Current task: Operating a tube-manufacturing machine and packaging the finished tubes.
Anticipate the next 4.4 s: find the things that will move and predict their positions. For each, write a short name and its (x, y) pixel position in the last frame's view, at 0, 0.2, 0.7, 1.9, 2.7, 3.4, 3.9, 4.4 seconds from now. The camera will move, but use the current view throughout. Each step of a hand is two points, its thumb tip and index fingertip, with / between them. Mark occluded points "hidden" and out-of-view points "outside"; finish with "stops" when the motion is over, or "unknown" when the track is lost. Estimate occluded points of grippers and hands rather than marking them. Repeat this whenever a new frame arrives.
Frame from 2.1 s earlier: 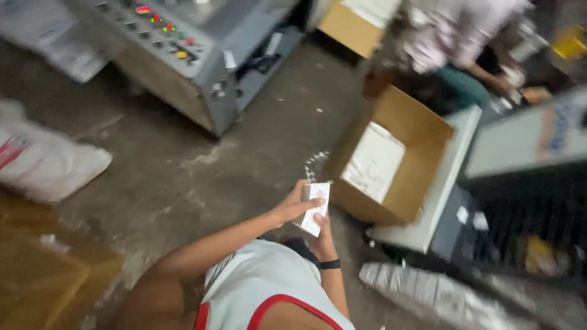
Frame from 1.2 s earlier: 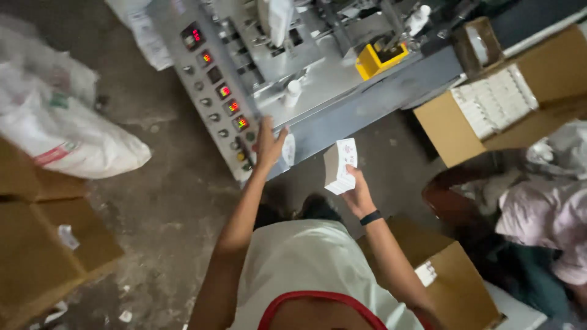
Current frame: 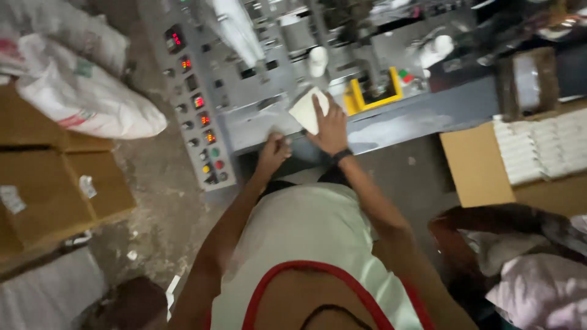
stack of printed paper cup blanks: (309, 110) (298, 113) (318, 96) stops
bundle of printed paper cup blanks: hidden hidden hidden (272, 136) (259, 105) (271, 134) stops
left hand: (288, 145)/(285, 139) (297, 121)/(297, 119) (321, 99)/(325, 104) (268, 145)/(266, 133) (222, 75)/(243, 94) (266, 145)/(270, 134) (265, 88)/(277, 88) (211, 75)/(233, 90)
right hand: (310, 134)/(320, 94) (300, 127)/(306, 97) (326, 119)/(329, 102) (293, 132)/(290, 120) (262, 136)/(267, 106) (289, 133)/(287, 121) (285, 134)/(283, 103) (254, 129)/(258, 116)

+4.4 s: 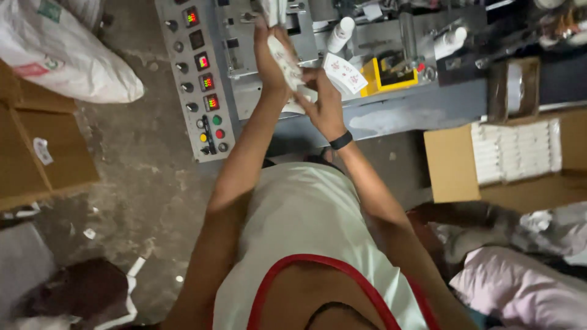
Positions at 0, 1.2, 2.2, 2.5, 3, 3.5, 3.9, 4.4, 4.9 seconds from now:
left hand: (258, 23)/(278, 45) (276, 26)/(287, 48) (294, 52)/(305, 53) (259, 20)/(280, 42) (282, 117)/(286, 103) (293, 56)/(303, 54) (252, 16)/(273, 47) (281, 111)/(287, 97) (266, 51)/(286, 57)
right hand: (294, 91)/(302, 77) (300, 100)/(298, 79) (315, 107)/(319, 78) (296, 97)/(297, 77) (317, 106)/(316, 92) (313, 110)/(313, 76) (294, 92)/(294, 79) (336, 92)/(339, 75) (294, 114)/(291, 80)

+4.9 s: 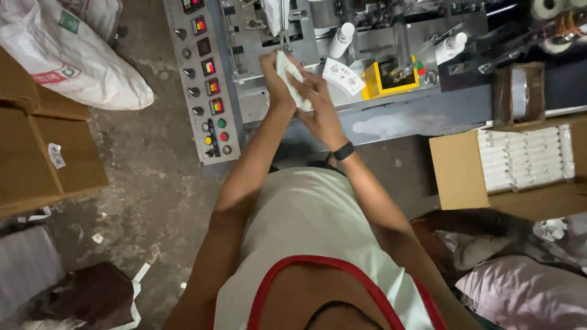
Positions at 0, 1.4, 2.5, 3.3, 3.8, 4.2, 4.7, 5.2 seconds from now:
bundle of printed paper cup blanks: hidden hidden (286, 107) (286, 88) (284, 89) (287, 86) (268, 87) (283, 88)
left hand: (269, 53)/(288, 59) (271, 35)/(283, 63) (291, 120)/(291, 109) (273, 106)/(264, 80) (272, 104)/(255, 74) (282, 101)/(270, 75) (274, 105)/(261, 82) (278, 105)/(269, 79)
right hand: (295, 113)/(292, 79) (279, 105)/(277, 92) (283, 99)/(283, 76) (299, 100)/(301, 69) (292, 102)/(310, 66) (296, 98)/(300, 70) (270, 100)/(269, 66) (289, 96)/(288, 69)

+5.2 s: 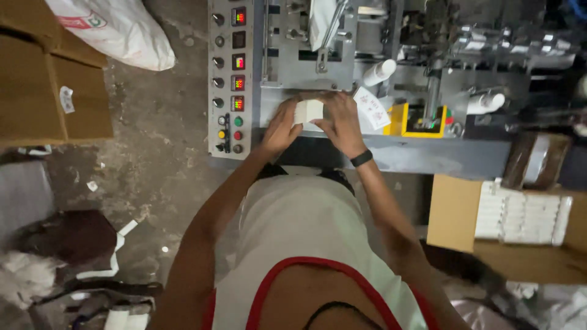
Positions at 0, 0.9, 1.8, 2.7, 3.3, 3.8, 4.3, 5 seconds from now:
bundle of printed paper cup blanks: hidden hidden hidden (326, 73) (315, 124) (300, 128) (315, 127) (364, 159)
left hand: (299, 124)/(297, 98) outside outside (301, 29)/(321, 73) (303, 134)/(311, 122) (316, 64)/(334, 77) (313, 123)/(311, 112) (345, 115)/(342, 112)
right hand: (313, 123)/(319, 97) (344, 35)/(342, 22) (372, 123)/(381, 107) (333, 109)/(337, 101) (375, 130)/(381, 116) (328, 135)/(335, 103) (326, 137)/(324, 116) (355, 121)/(373, 108)

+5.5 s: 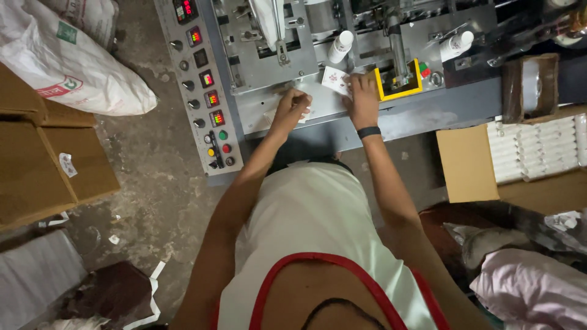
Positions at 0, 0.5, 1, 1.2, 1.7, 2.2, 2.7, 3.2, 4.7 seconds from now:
bundle of printed paper cup blanks: (301, 113) (301, 113) (301, 113) (281, 119) (296, 115) (296, 115) (293, 114) hidden (288, 117)
left hand: (308, 98)/(306, 99) (294, 75)/(300, 72) (254, 58)/(271, 76) (284, 128)/(282, 116) (308, 103)/(306, 85) (252, 29)/(271, 62) (281, 127)/(286, 112) (277, 66)/(285, 67) (248, 43)/(272, 58)
right hand: (343, 98)/(351, 77) (309, 117)/(311, 87) (287, 108)/(289, 97) (303, 122)/(299, 106) (330, 110)/(332, 88) (293, 98)/(296, 94) (346, 100)/(344, 78) (297, 126)/(292, 93) (290, 103)/(290, 94)

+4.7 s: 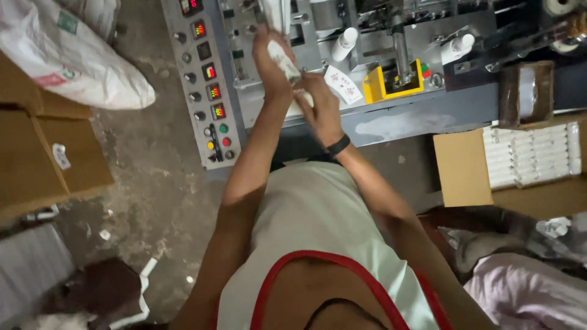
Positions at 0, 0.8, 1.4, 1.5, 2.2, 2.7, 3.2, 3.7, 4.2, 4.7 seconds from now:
bundle of printed paper cup blanks: (294, 108) (297, 98) (298, 103) (298, 103) (301, 98) (297, 111) (299, 101) (304, 103) (304, 103) (297, 97)
left hand: (257, 33)/(280, 50) (289, 111)/(289, 94) (261, 14)/(287, 44) (258, 8)/(284, 45) (296, 105)/(295, 88) (264, 32)/(283, 52) (291, 110)/(288, 97) (312, 92)/(310, 75) (264, 15)/(286, 55) (290, 108)/(288, 95)
right hand: (297, 95)/(298, 85) (348, 99)/(347, 83) (302, 88)/(301, 74) (300, 84)/(303, 74) (344, 97)/(353, 83) (298, 101)/(301, 77) (312, 100)/(314, 87) (332, 106)/(336, 81) (303, 93)/(300, 78) (336, 101)/(339, 87)

